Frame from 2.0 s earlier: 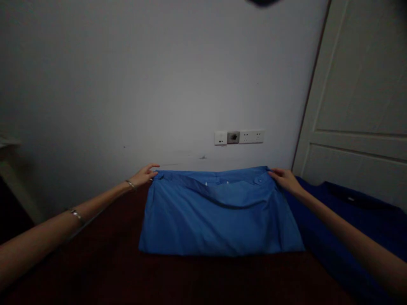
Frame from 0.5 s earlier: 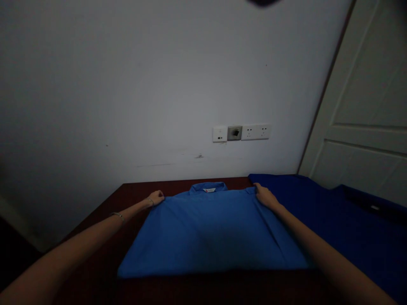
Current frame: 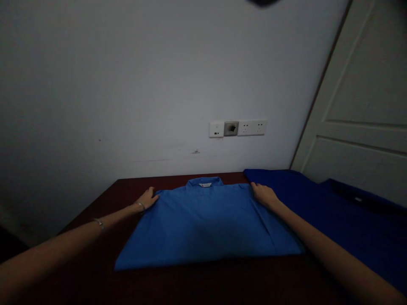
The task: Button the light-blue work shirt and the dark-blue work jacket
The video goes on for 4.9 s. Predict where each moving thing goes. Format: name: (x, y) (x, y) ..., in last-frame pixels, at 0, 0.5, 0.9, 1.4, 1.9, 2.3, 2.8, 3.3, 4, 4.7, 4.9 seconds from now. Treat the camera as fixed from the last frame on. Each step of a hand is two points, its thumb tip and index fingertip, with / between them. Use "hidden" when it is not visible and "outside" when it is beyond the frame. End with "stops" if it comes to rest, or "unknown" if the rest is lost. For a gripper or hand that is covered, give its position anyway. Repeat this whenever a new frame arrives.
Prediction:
light-blue work shirt: (207, 222) (207, 222) (207, 222) (205, 229) (205, 230) (206, 234) (206, 235) (204, 233) stops
left hand: (159, 195)/(155, 191) (135, 251)/(121, 264) (124, 260)/(112, 267) (102, 283)/(93, 282) (101, 290)/(93, 290) (89, 294)/(85, 291) (135, 227)/(124, 240) (154, 202)/(150, 208) (159, 198)/(157, 191) (189, 187)/(190, 185) (188, 186)/(188, 187)
right hand: (257, 189)/(253, 186) (282, 226)/(289, 231) (293, 237)/(292, 234) (299, 250)/(300, 257) (309, 266)/(295, 250) (326, 283)/(312, 273) (276, 211)/(271, 209) (248, 192)/(251, 195) (244, 188)/(245, 187) (220, 183)/(219, 183) (219, 183)/(219, 182)

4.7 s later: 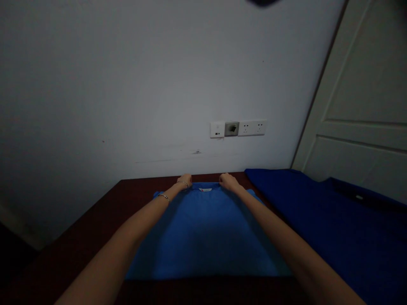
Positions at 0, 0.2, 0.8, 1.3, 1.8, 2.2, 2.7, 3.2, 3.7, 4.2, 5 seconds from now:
light-blue work shirt: (206, 230) (206, 230) (206, 230) (206, 231) (206, 230) (206, 230) (205, 225) (233, 190) (321, 188) (385, 211) (387, 230)
left hand: (191, 186)/(192, 185) (190, 186)/(190, 186) (185, 185)/(185, 184) (163, 200)/(165, 194) (163, 200)/(168, 196) (162, 199)/(166, 198) (159, 190)/(161, 187) (161, 159)/(162, 156) (211, 127)/(213, 122) (250, 124)/(254, 119) (295, 137)/(296, 137)
right hand: (222, 182)/(221, 183) (221, 182)/(221, 181) (222, 184)/(223, 180) (235, 197)/(234, 189) (239, 200)/(235, 192) (239, 200)/(236, 193) (243, 191)/(241, 186) (284, 164)/(278, 159) outside/(378, 149) outside outside

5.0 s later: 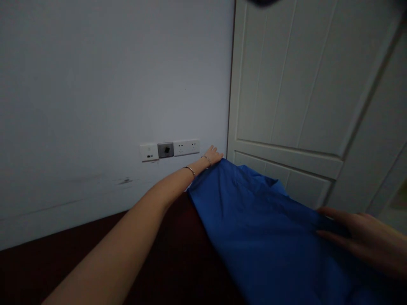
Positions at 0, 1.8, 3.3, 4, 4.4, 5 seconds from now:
light-blue work shirt: (273, 239) (272, 242) (269, 248) stops
left hand: (218, 158)/(219, 158) (194, 191)/(192, 197) (113, 245)/(119, 240) (130, 251)/(130, 242) (130, 253)/(129, 241) (137, 251)/(129, 242)
right hand: (316, 228)/(308, 219) (259, 285)/(237, 268) (140, 245)/(143, 237) (142, 250)/(143, 241) (144, 256)/(145, 246) (144, 256)/(145, 245)

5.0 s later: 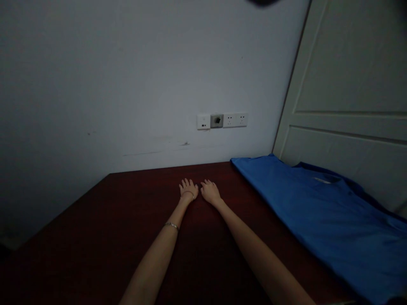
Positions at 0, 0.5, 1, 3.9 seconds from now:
light-blue work shirt: (318, 212) (318, 212) (318, 212) (154, 105)
dark-blue work jacket: (331, 174) (331, 174) (331, 174) (165, 178)
left hand: (195, 185)/(189, 181) (195, 185)/(189, 180) (198, 179)/(191, 179) (85, 118)/(83, 114)
right hand: (202, 188)/(200, 184) (202, 188)/(200, 183) (227, 203)/(220, 193) (219, 118)/(213, 122)

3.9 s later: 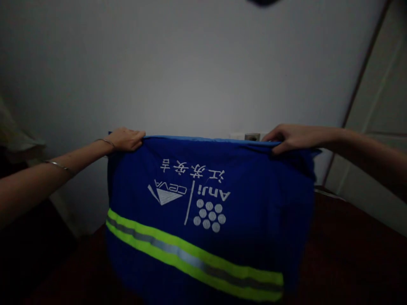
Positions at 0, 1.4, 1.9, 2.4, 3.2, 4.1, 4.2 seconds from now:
light-blue work shirt: (203, 140) (184, 221) (187, 223) (186, 219) (190, 222) stops
dark-blue work jacket: (207, 212) (159, 249) (227, 211) stops
left hand: (141, 143)/(139, 139) (131, 243)/(136, 237) (170, 192)/(168, 189) (189, 200)/(188, 197) (188, 199)/(187, 197) (179, 203)/(181, 199) (165, 202)/(167, 200)
right hand: (271, 153)/(261, 154) (224, 243)/(214, 244) (216, 236)/(215, 231) (221, 192)/(225, 188) (219, 194)/(222, 188) (216, 195)/(216, 195) (214, 197)/(213, 197)

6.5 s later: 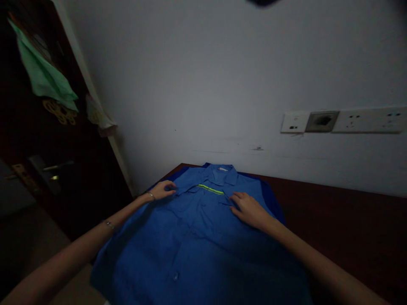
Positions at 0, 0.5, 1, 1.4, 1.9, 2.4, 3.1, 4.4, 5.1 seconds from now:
left hand: (175, 193)/(176, 190) (179, 193)/(180, 190) (160, 175)/(162, 177) (188, 208)/(185, 204) (181, 208)/(180, 209) (129, 182)/(130, 175) (136, 182)/(138, 177) (149, 180)/(148, 180) (175, 182)/(178, 182)
right hand: (232, 208)/(229, 200) (232, 208)/(234, 197) (233, 206)/(233, 198) (234, 206)/(233, 199) (254, 194)/(254, 198) (343, 198)/(341, 200) (268, 184)/(264, 182) (219, 188)/(215, 190) (190, 187)/(187, 187)

